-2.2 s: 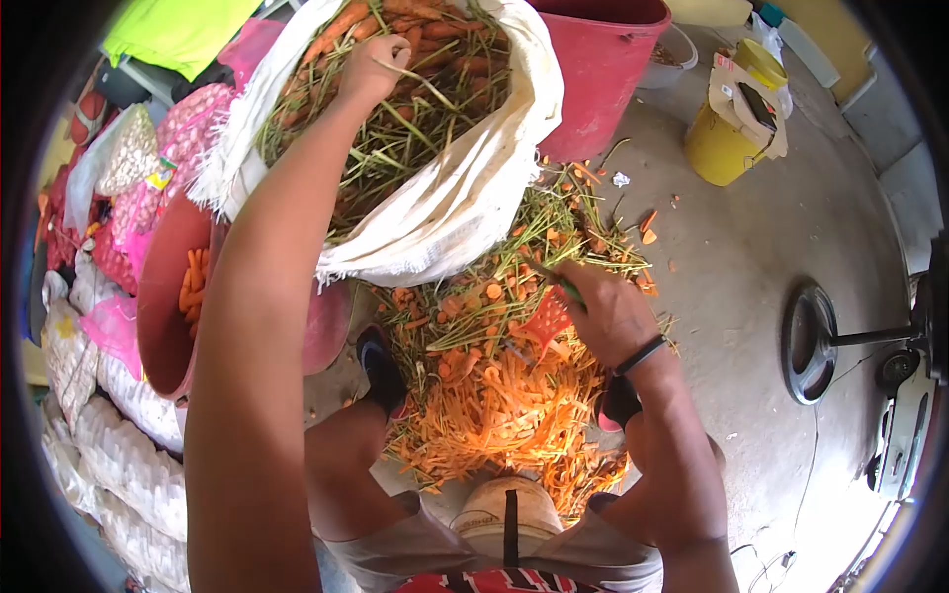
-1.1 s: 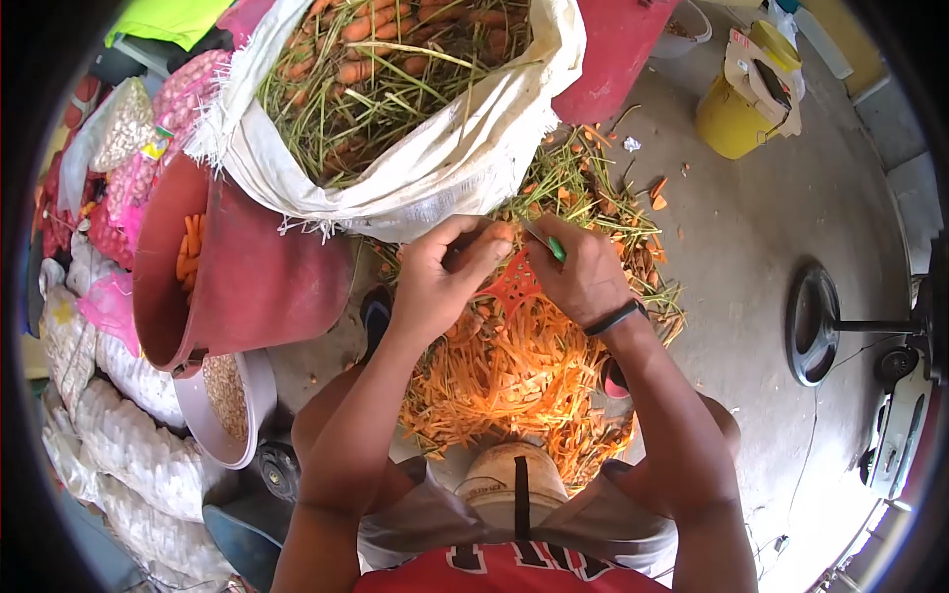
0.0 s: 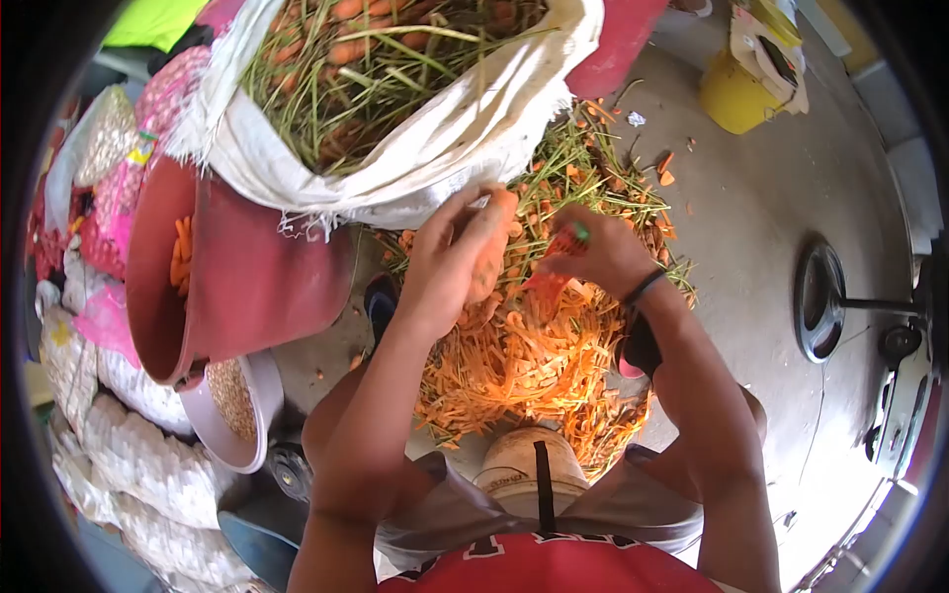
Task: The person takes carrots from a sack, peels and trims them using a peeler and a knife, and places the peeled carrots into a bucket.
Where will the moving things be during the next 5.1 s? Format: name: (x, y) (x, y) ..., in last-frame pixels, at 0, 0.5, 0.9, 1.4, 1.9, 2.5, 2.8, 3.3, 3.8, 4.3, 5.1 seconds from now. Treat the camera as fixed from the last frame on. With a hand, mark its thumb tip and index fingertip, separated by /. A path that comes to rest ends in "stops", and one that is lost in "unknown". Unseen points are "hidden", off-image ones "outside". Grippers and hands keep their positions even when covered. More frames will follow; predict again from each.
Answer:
orange carrot: (489, 252) (510, 255) (502, 258) (500, 254) (497, 275) (488, 265) (497, 274) (484, 264) (488, 265) (495, 276) (489, 276)
orange-red plastic peeler: (555, 264) (538, 250) (553, 244) (523, 266) (563, 218) (560, 231) (593, 186) (556, 234) (519, 270) (546, 246) (543, 246)
green-handled knife: (577, 231) (596, 211) (607, 213) (584, 228) (623, 195) (622, 205) (656, 174) (619, 210) (576, 248) (603, 217) (600, 220)
left hand: (492, 210)/(498, 198) (508, 220)/(530, 211) (500, 215)/(525, 212) (495, 211)/(517, 211) (502, 230)/(523, 223) (492, 215)/(516, 214) (495, 226)/(516, 220) (476, 218)/(507, 218) (486, 218)/(516, 221) (499, 225)/(521, 222) (490, 224)/(516, 228)
right hand: (546, 266)/(561, 227) (534, 254)/(566, 193) (539, 247)/(569, 183) (523, 268)/(551, 196) (552, 223)/(592, 166) (543, 237)/(580, 182) (574, 194)/(620, 151) (539, 243)/(582, 187) (515, 275)/(552, 204) (533, 242)/(575, 177) (527, 252)/(572, 188)

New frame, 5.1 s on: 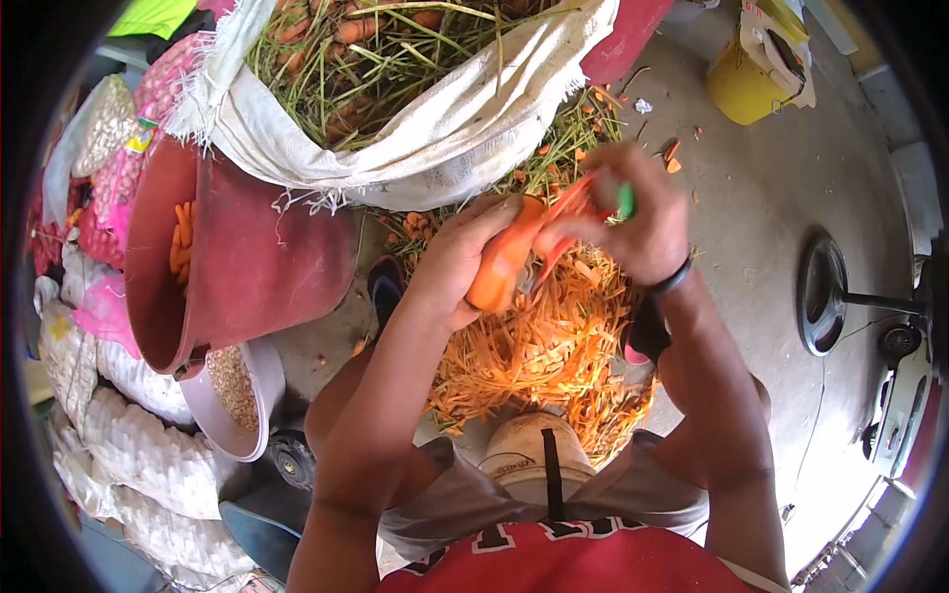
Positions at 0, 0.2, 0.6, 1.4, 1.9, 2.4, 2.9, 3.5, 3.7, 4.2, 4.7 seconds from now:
orange carrot: (506, 255) (503, 250) (498, 245) (507, 252) (508, 252) (489, 224) (513, 207) (535, 196) (530, 194) (513, 198) (514, 225)
orange-red plastic peeler: (564, 224) (602, 179) (579, 204) (614, 168) (624, 155) (539, 254) (551, 256) (547, 258) (545, 267) hidden hidden
green-handled knife: (621, 199) (670, 165) (644, 187) (679, 158) (686, 148) (579, 203) (563, 226) (579, 219) (578, 222) (571, 222) (552, 233)
left hand: (508, 201)/(533, 206) (504, 195)/(531, 205) (500, 196)/(524, 197) (508, 199)/(529, 203) (508, 193)/(532, 199) (459, 169)/(497, 171) (479, 179)/(504, 176) (491, 181)/(505, 166) (481, 179)/(492, 162) (462, 166)/(481, 146) (496, 170)/(515, 164)
right hand: (547, 229)/(593, 166) (576, 196)/(625, 149) (559, 217)/(606, 160) (592, 179)/(643, 137) (613, 151)/(660, 130) (563, 208)/(575, 196) (516, 265)/(556, 210) (535, 238)/(574, 221) (537, 233)/(563, 227) (521, 259)/(551, 222) (508, 304)/(537, 221)

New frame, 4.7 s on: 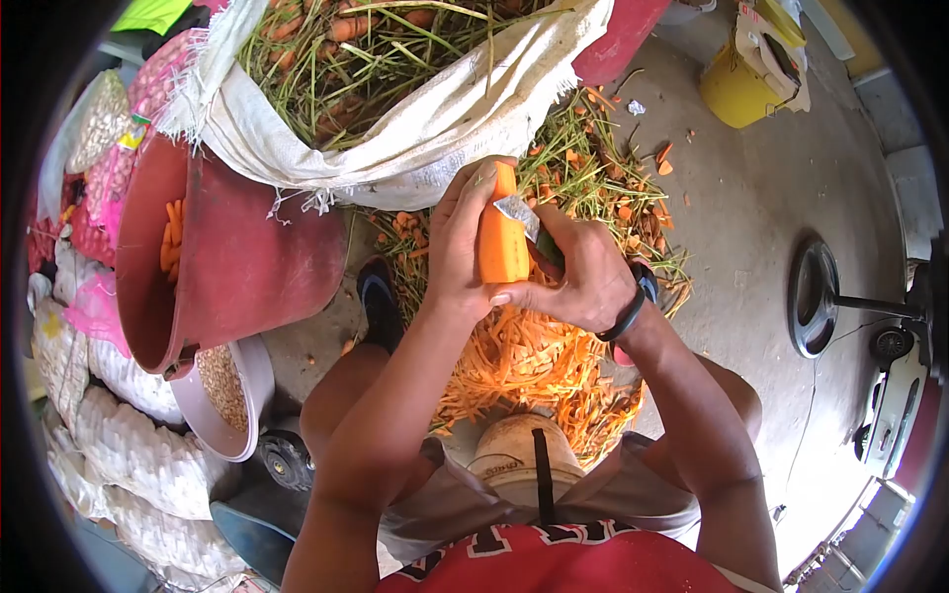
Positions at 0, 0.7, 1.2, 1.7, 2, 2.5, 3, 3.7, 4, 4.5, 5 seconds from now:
orange carrot: (501, 227) (501, 225) (493, 210) (510, 218) (438, 185) hidden hidden hidden hidden hidden hidden
orange carrot: hidden hidden hidden hidden hidden hidden (344, 26) (340, 36) (470, 218) (550, 248) (503, 286)
orange-red plastic peeler: hidden hidden hidden hidden (491, 236) (402, 276) (587, 199) (585, 257) (553, 358) (554, 293) (538, 330)
green-handled knife: (540, 236) (542, 235) (551, 260) (546, 265) (581, 233) (544, 243) (665, 173) (623, 213) (602, 298) (603, 255) (570, 287)
left hand: (484, 172)/(504, 165) (476, 167)/(507, 164) (463, 156)/(496, 153) (486, 160)/(522, 163) (385, 137)/(436, 123) (260, 216)/(323, 152) (337, 28)/(338, 19) (332, 44)/(348, 39) (484, 218)/(464, 190) (532, 265)/(520, 234) (500, 270)/(500, 245)
right hand: (495, 307)/(526, 223) (492, 303)/(533, 230) (508, 299)/(533, 247) (507, 295)/(525, 248) (550, 247)/(561, 212) (521, 253)/(515, 208) (633, 181)/(629, 174) (622, 230)/(620, 208) (584, 318)/(578, 300) (579, 263)/(578, 251) (557, 300)/(558, 286)

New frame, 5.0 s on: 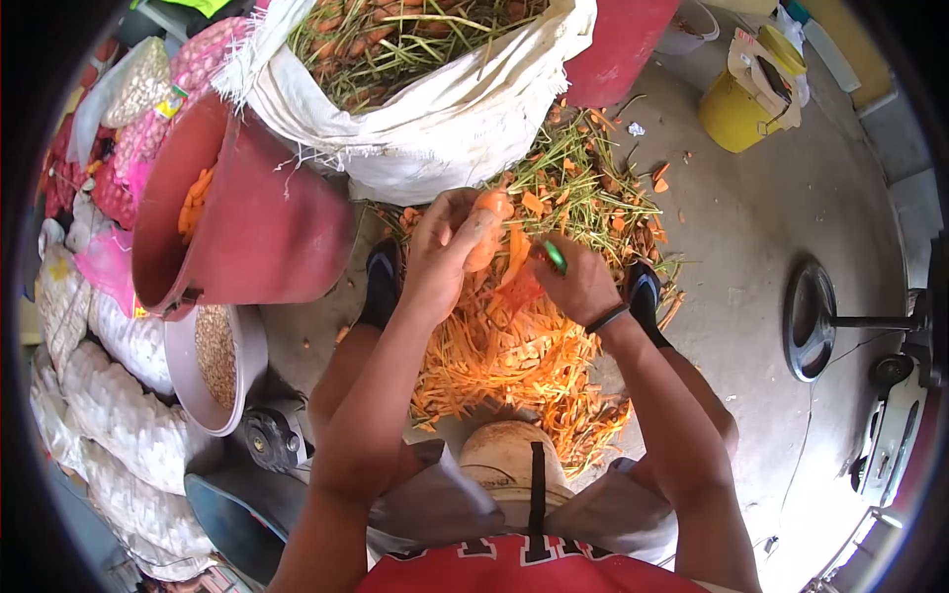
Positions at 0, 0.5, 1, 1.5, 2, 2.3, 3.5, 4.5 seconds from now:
orange carrot: (485, 231) (482, 254) (486, 250) (493, 244) (500, 235) (495, 243) (497, 239) (493, 220)
orange-red plastic peeler: (519, 291) (497, 291) (508, 252) (521, 232) (579, 173) (559, 193) (567, 189) (510, 230)
green-handled knife: (550, 252) (523, 257) (557, 218) (570, 198) (635, 156) (606, 167) (612, 164) (554, 193)
left hand: (482, 213)/(485, 199) (495, 253)/(487, 243) (482, 218)/(495, 215) (494, 203)/(513, 206) (507, 187)/(526, 196) (500, 193)/(520, 199) (506, 192)/(525, 204) (500, 187)/(517, 197)
right hand: (537, 262)/(539, 252) (516, 268)/(527, 257) (511, 251)/(536, 202) (524, 231)/(550, 184) (582, 173)/(611, 145) (557, 194)/(588, 161) (560, 192)/(590, 153) (517, 223)/(540, 174)

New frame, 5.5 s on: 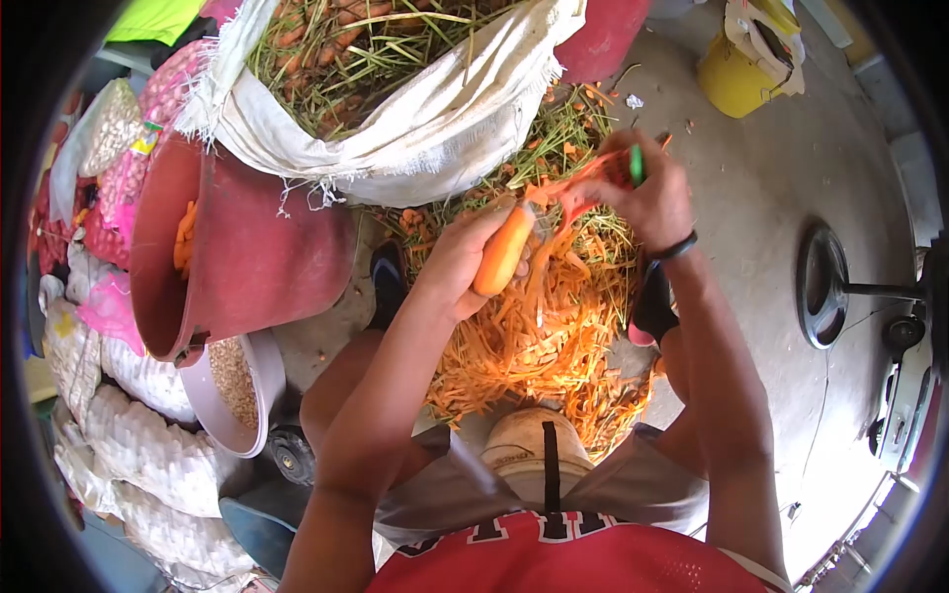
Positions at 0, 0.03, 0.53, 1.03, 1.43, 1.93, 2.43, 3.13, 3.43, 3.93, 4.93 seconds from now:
orange carrot: (504, 249) (500, 247) (500, 262) (500, 213) (512, 221) (503, 199) (521, 186) (490, 188) (498, 192) (505, 212) (157, 153)
orange-red plastic peeler: (581, 190) (570, 206) (599, 181) hidden hidden hidden (534, 251) (530, 243) (526, 271) (451, 231) (306, 161)
green-handled knife: (636, 163) (617, 176) (641, 161) (585, 222) (567, 215) (558, 222) (574, 193) (560, 212) (558, 207) (543, 218) (579, 180)
left hand: (504, 202)/(531, 216) (501, 200)/(529, 214) (498, 227)/(516, 231) (514, 212)/(521, 190) (526, 233)/(529, 199) (497, 195)/(500, 166) (479, 177)/(506, 169) (454, 174)/(475, 143) (466, 169)/(488, 138) (486, 172)/(503, 153) (157, 183)/(178, 119)
right hand: (565, 204)/(598, 157) (558, 212)/(589, 161) (599, 169)/(626, 162) (564, 195)/(555, 199) (535, 234)/(541, 222) (531, 238)/(548, 237) (527, 220)/(564, 195) (511, 244)/(548, 210) (502, 255)/(550, 197) (501, 271)/(533, 209) (580, 202)/(575, 135)

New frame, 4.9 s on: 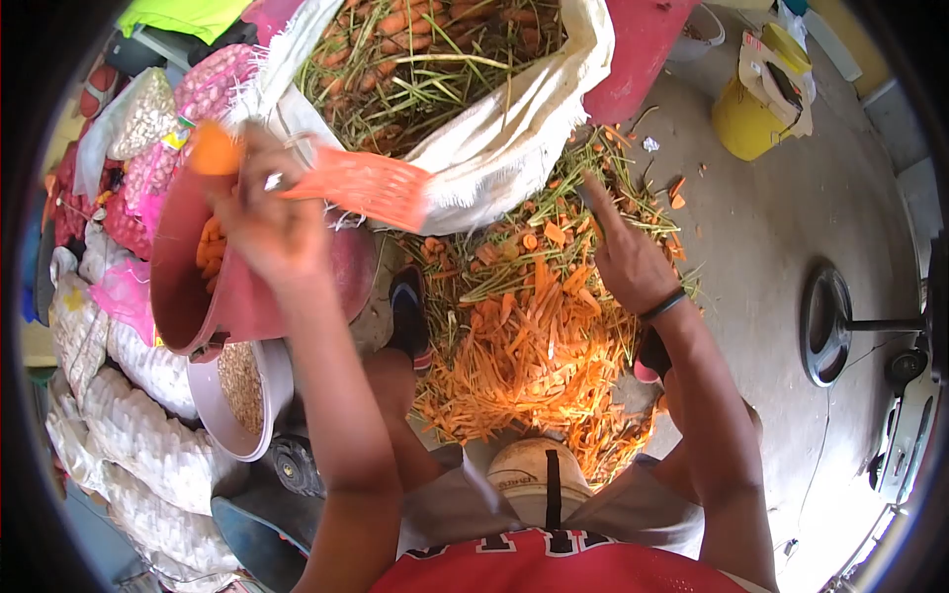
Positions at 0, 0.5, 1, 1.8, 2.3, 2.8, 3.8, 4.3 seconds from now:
orange carrot: hidden hidden hidden (368, 70) (558, 233) (508, 228) (514, 244) (537, 283)
orange-red plastic peeler: (356, 184) (485, 238) (574, 192) (582, 227) (577, 262) (587, 280) (593, 251) (601, 220)
green-handled knife: (598, 222) (535, 262) (635, 190) (626, 205) (602, 230) (604, 236) (630, 219) (656, 199)
left hand: (209, 180)/(239, 123) (385, 180)/(436, 154) (376, 25)/(377, 28) (329, 29)/(361, 29) (579, 232)/(578, 218) (528, 198)/(523, 187) (510, 189)/(528, 195) (559, 222)/(574, 207)
right hand: (597, 243)/(597, 181) (515, 256)/(506, 229) (603, 185)/(604, 162) (619, 213)/(616, 185) (603, 243)/(598, 220) (605, 246)/(605, 237) (588, 252)/(609, 212) (599, 217)/(635, 169)

